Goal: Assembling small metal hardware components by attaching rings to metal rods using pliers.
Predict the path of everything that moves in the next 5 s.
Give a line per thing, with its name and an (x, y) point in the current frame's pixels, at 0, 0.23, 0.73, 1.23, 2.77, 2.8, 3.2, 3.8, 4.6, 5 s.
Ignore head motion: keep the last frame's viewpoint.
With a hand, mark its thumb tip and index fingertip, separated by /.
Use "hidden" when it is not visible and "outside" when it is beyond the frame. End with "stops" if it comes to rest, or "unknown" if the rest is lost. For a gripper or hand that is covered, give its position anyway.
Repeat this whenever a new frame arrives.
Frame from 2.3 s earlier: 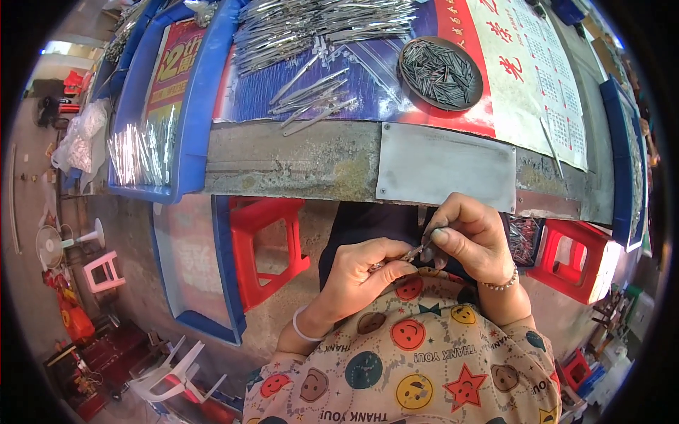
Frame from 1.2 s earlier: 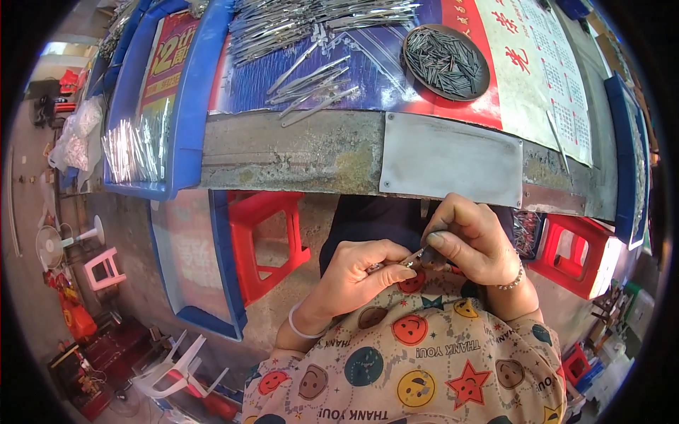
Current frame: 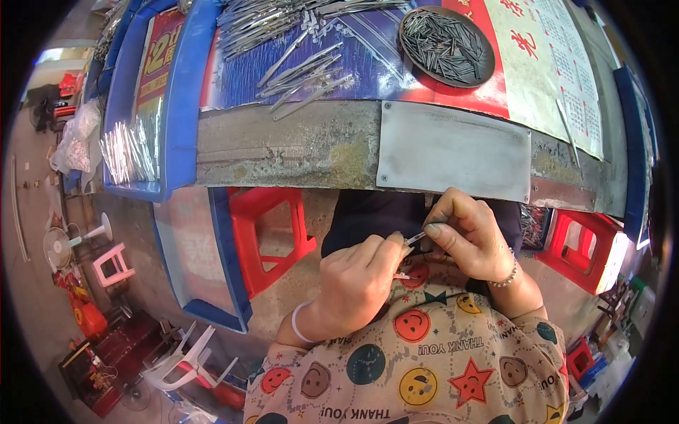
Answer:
bunch of silver metal rods: (406, 246) (407, 243) (296, 164) (298, 44) (416, 244) (420, 242) (392, 254) (432, 247) (430, 253) (426, 258)
small dark metal pin: hidden hidden hidden hidden hidden hidden hidden (494, 168) (476, 232) (472, 235)
left hand: (395, 249)/(399, 238) (395, 247)/(398, 239) (316, 170)/(312, 162) (308, 53)/(291, 48) (424, 261)/(422, 236) (426, 258)/(423, 234) (414, 262)/(410, 243) (449, 260)/(443, 240) (449, 261)/(445, 243) (431, 261)/(444, 241)
right hand: (429, 228)/(437, 226) (429, 226)/(436, 227) (486, 182)/(484, 176) (477, 165)/(479, 163) (482, 55)/(482, 49) (483, 55)/(483, 50) (491, 95)/(484, 63) (501, 165)/(493, 161) (486, 231)/(484, 215) (484, 234)/(481, 219)

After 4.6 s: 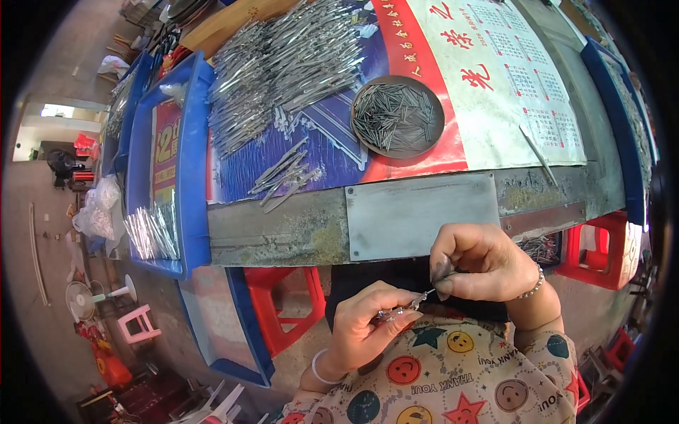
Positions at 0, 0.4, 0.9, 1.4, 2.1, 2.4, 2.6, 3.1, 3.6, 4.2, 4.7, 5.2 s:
bunch of silver metal rods: (399, 312) (401, 315) (408, 316) (414, 313) (416, 305) (392, 305) (365, 302) (297, 264) (241, 87) (301, 9) hidden hidden
small dark metal pin: (431, 291) (432, 293) (425, 293) (422, 285) (423, 279) hidden hidden hidden hidden hidden hidden hidden
left hand: (418, 316)/(412, 301) (408, 316)/(414, 299) (412, 310)/(410, 297) (405, 300)/(402, 288) (402, 297)/(402, 282) (391, 301)/(389, 290) (377, 301)/(377, 284) (307, 263)/(326, 250) (252, 63)/(267, 67) (310, 14)/(305, 9) (290, 11)/(281, 4) (270, 176)/(269, 166)
right hand: (442, 288)/(436, 275) (444, 290)/(438, 278) (436, 293)/(437, 280) (430, 282)/(441, 275) (431, 274)/(438, 271) (468, 223)/(469, 223) (482, 201)/(485, 199) (477, 205)/(482, 203) (474, 211)/(479, 207) (476, 214)/(478, 205) (475, 211)/(480, 207) (475, 196)/(477, 193)

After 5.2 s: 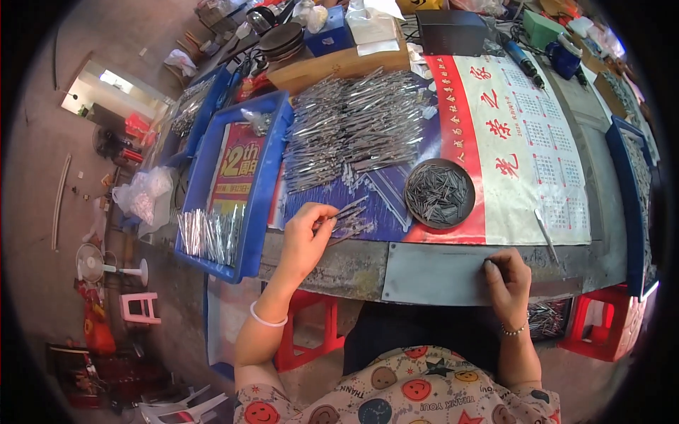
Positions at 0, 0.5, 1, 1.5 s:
silver metal rod: hidden hidden (319, 236) (387, 316)
left hand: (335, 219)/(335, 210) (342, 216)/(336, 210) (334, 235)/(323, 234) (383, 331)/(377, 321)
right hand: (489, 265)/(492, 263) (487, 265)/(488, 259) (488, 263)/(490, 259) (462, 300)/(464, 291)

